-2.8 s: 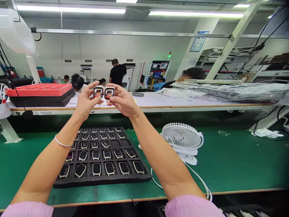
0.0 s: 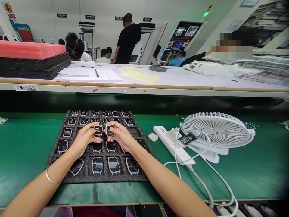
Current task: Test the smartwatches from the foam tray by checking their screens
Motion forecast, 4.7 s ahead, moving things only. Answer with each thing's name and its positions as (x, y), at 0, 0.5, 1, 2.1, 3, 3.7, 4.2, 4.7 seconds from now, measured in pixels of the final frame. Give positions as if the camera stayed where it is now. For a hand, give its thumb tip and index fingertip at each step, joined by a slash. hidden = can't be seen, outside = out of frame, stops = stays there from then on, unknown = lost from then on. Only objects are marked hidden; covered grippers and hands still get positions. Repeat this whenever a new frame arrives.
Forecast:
square smartwatch with silver case: (98, 131) (96, 131) (97, 132) (125, 130) (122, 131) stops
square smartwatch with silver case: (110, 130) (109, 133) (109, 133) (138, 125) (133, 132) stops
square smartwatch with silver case: (63, 146) (63, 146) (63, 146) (63, 146) (64, 147) (84, 130) (95, 131) (94, 133)
square smartwatch with silver case: (80, 146) (80, 146) (80, 146) (80, 146) (80, 146) (98, 136) (106, 132) (106, 133)
left hand: (97, 129)/(99, 123) (96, 127)/(97, 123) (96, 127)/(98, 124) (126, 135)/(125, 127) (67, 147)/(60, 145) (88, 133)/(89, 128) (100, 133)/(99, 126) (101, 133)/(98, 126)
right hand: (109, 128)/(107, 124) (109, 125)/(106, 127) (110, 127)/(106, 128) (136, 131)/(134, 121) (90, 152)/(87, 146) (93, 133)/(94, 132) (108, 132)/(103, 126) (109, 132)/(103, 126)

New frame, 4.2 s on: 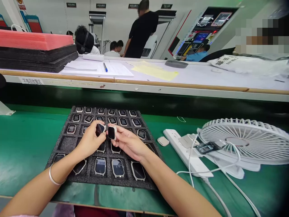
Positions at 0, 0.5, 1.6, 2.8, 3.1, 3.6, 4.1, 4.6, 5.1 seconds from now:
left hand: (105, 133)/(105, 125) (106, 133)/(104, 125) (102, 135)/(102, 126) (106, 134)/(104, 127) (106, 134)/(104, 127) (106, 134)/(104, 127) (106, 134)/(104, 127) (108, 133)/(104, 126) (104, 126)/(105, 122)
right hand: (115, 133)/(108, 125) (115, 133)/(109, 126) (116, 134)/(110, 125) (116, 136)/(110, 128) (117, 136)/(110, 127) (116, 136)/(110, 128) (116, 136)/(110, 128) (116, 132)/(110, 124) (118, 131)/(114, 125)

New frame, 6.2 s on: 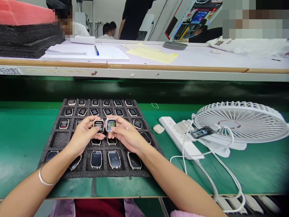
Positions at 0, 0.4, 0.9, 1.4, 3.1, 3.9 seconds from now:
square smartwatch with silver case: (98, 126) (99, 126) (100, 128) (100, 128) hidden (93, 122)

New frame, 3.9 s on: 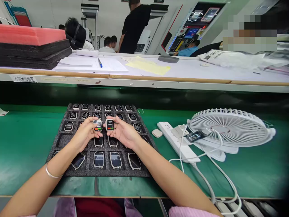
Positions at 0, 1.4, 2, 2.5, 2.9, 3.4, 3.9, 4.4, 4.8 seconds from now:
left hand: (98, 124)/(98, 119) (101, 127)/(99, 117) (102, 131)/(99, 117) (102, 132)/(99, 117) (103, 132)/(99, 118) (103, 129)/(99, 117) (102, 127)/(101, 119) (100, 129)/(101, 118) (97, 125)/(97, 113)
right hand: (114, 116)/(107, 118) (111, 124)/(107, 119) (111, 132)/(107, 119) (111, 132)/(107, 119) (110, 132)/(107, 118) (109, 130)/(108, 118) (109, 126)/(109, 120) (110, 131)/(109, 119) (110, 116)/(107, 115)

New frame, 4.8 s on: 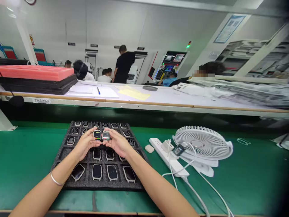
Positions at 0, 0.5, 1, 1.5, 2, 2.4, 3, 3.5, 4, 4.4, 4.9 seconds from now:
square smartwatch with silver case: (97, 134) (95, 110) (98, 95) (99, 90) (101, 88) (96, 119) (94, 127) (95, 128) (94, 136) (95, 138) (94, 141)
square smartwatch with silver case: (107, 136) (107, 112) (115, 94) (117, 89) (120, 88) (110, 119) (107, 127) (107, 127) (105, 134) (106, 135) (105, 143)
left hand: (97, 136)/(97, 128) (95, 115)/(94, 101) (104, 104)/(99, 81) (106, 99)/(101, 76) (110, 96)/(103, 74) (101, 124)/(98, 109) (100, 132)/(97, 119) (97, 129)/(96, 119) (95, 137)/(95, 128) (97, 139)/(96, 132) (94, 137)/(95, 135)
right hand: (108, 130)/(105, 129) (110, 107)/(106, 105) (116, 102)/(115, 83) (116, 100)/(116, 78) (119, 97)/(118, 77) (112, 128)/(108, 111) (108, 134)/(104, 120) (107, 129)/(105, 120) (106, 139)/(103, 130) (106, 138)/(105, 131) (106, 146)/(103, 138)

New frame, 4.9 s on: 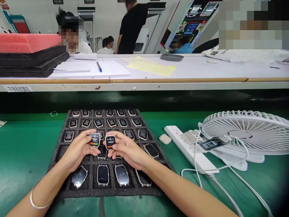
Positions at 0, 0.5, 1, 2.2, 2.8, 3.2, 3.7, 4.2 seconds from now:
left hand: (94, 136)/(96, 130) (96, 138)/(98, 131) (100, 143)/(98, 132) (99, 142)/(98, 130) (102, 146)/(97, 130) (102, 147)/(98, 131) (103, 149)/(98, 131) (102, 146)/(98, 131)

